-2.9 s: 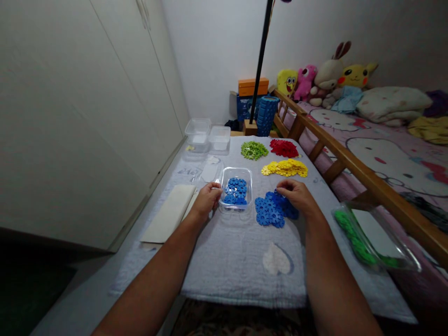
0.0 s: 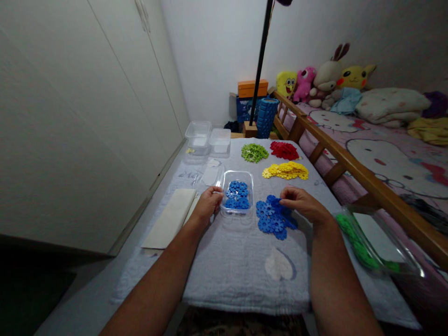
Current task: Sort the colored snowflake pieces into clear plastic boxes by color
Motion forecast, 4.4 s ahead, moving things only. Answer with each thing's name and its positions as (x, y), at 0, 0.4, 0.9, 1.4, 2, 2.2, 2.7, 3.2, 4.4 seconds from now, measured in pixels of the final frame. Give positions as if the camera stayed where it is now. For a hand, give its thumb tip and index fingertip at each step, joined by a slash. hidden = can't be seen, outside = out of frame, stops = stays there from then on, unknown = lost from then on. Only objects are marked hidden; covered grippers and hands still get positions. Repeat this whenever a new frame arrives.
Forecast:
blue snowflake piece: (276, 202) (238, 190) hidden hidden hidden hidden hidden hidden hidden
blue snowflake piece: hidden hidden hidden (276, 203) (274, 196) (257, 190) hidden hidden hidden
right hand: (278, 202)/(283, 203) (243, 191)/(241, 191) (270, 190)/(268, 188) (278, 208)/(278, 202) (278, 195)/(280, 197) (262, 189)/(262, 189) (248, 185)/(245, 183) (275, 203)/(274, 200) (255, 182)/(251, 179)

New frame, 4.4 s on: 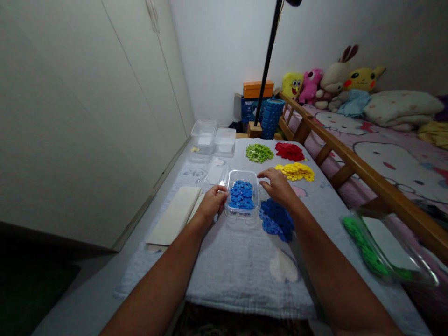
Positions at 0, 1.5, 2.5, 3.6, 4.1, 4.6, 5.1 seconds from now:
blue snowflake piece: hidden hidden (273, 207) (237, 181) hidden hidden hidden
blue snowflake piece: hidden hidden hidden hidden (273, 201) (273, 204) (245, 190)
right hand: (260, 182)/(256, 178) (254, 179)/(251, 180) (271, 212)/(268, 203) (244, 178)/(238, 177) (269, 202)/(265, 196) (272, 205)/(268, 204) (251, 194)/(247, 194)

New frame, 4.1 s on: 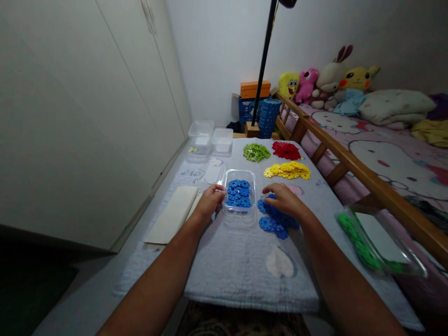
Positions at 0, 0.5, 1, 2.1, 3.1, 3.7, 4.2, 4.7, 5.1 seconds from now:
blue snowflake piece: (270, 199) (270, 202) (242, 188) hidden hidden hidden hidden hidden hidden
blue snowflake piece: (262, 205) (262, 205) hidden (264, 203) (245, 197) hidden hidden hidden hidden
blue snowflake piece: hidden hidden hidden hidden hidden (273, 199) (271, 200) (247, 193) hidden
right hand: (266, 200)/(262, 195) (268, 203)/(265, 202) (248, 193)/(244, 192) (263, 207)/(260, 200) (251, 194)/(249, 193) (275, 200)/(274, 196) (272, 200)/(274, 201) (251, 190)/(251, 189) (249, 186)/(246, 181)

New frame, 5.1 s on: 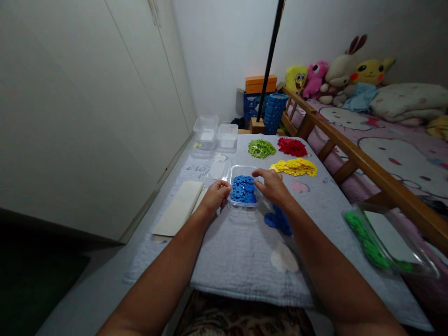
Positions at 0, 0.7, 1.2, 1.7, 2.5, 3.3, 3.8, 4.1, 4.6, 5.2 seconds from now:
blue snowflake piece: hidden (276, 196) (275, 195) (272, 186) hidden hidden hidden hidden hidden hidden
blue snowflake piece: hidden hidden (268, 196) (268, 196) (268, 196) (263, 180) hidden hidden hidden hidden
blue snowflake piece: hidden hidden hidden hidden hidden hidden hidden (278, 198) (276, 201) (268, 183)
right hand: (254, 182)/(250, 177) (277, 197)/(278, 194) (273, 191)/(272, 191) (273, 183)/(275, 183) (275, 186)/(275, 186) (268, 180)/(268, 179) (272, 177)/(270, 174) (278, 192)/(278, 191) (279, 202)/(278, 198) (270, 179)/(271, 180)

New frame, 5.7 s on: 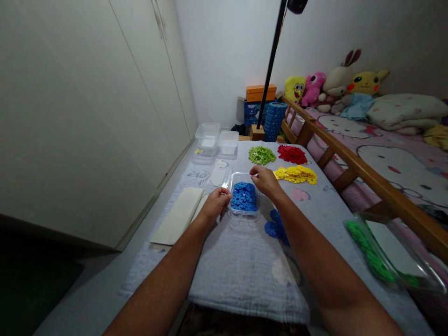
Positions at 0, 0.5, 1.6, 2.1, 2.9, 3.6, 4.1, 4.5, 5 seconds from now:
blue snowflake piece: (274, 214) (276, 215) (243, 187) hidden hidden hidden hidden hidden hidden
blue snowflake piece: (292, 215) (292, 215) (292, 215) (292, 215) (287, 205) hidden hidden hidden hidden
right hand: (254, 177)/(249, 177) (277, 210)/(275, 207) (248, 184)/(248, 182) (286, 196)/(286, 196) (287, 204)/(294, 205) (256, 180)/(253, 179) (284, 210)/(285, 210) (282, 219)/(283, 217) (276, 231)/(275, 218)

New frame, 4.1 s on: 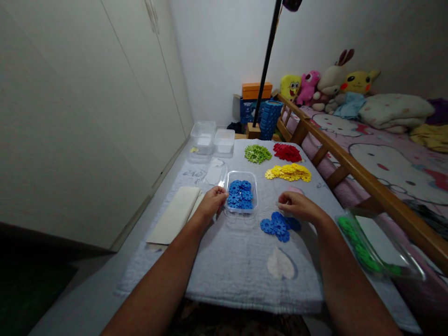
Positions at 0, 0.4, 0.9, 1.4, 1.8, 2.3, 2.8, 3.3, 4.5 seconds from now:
blue snowflake piece: (266, 225) (266, 225) (266, 225) (269, 211) (271, 198) (245, 194) hidden hidden hidden
right hand: (279, 207)/(280, 207) (277, 216)/(278, 214) (272, 227)/(270, 215) (270, 213)/(273, 212) (273, 196)/(275, 194) (252, 198)/(249, 198) (287, 219)/(284, 213) (274, 219)/(274, 217) (283, 220)/(279, 214)

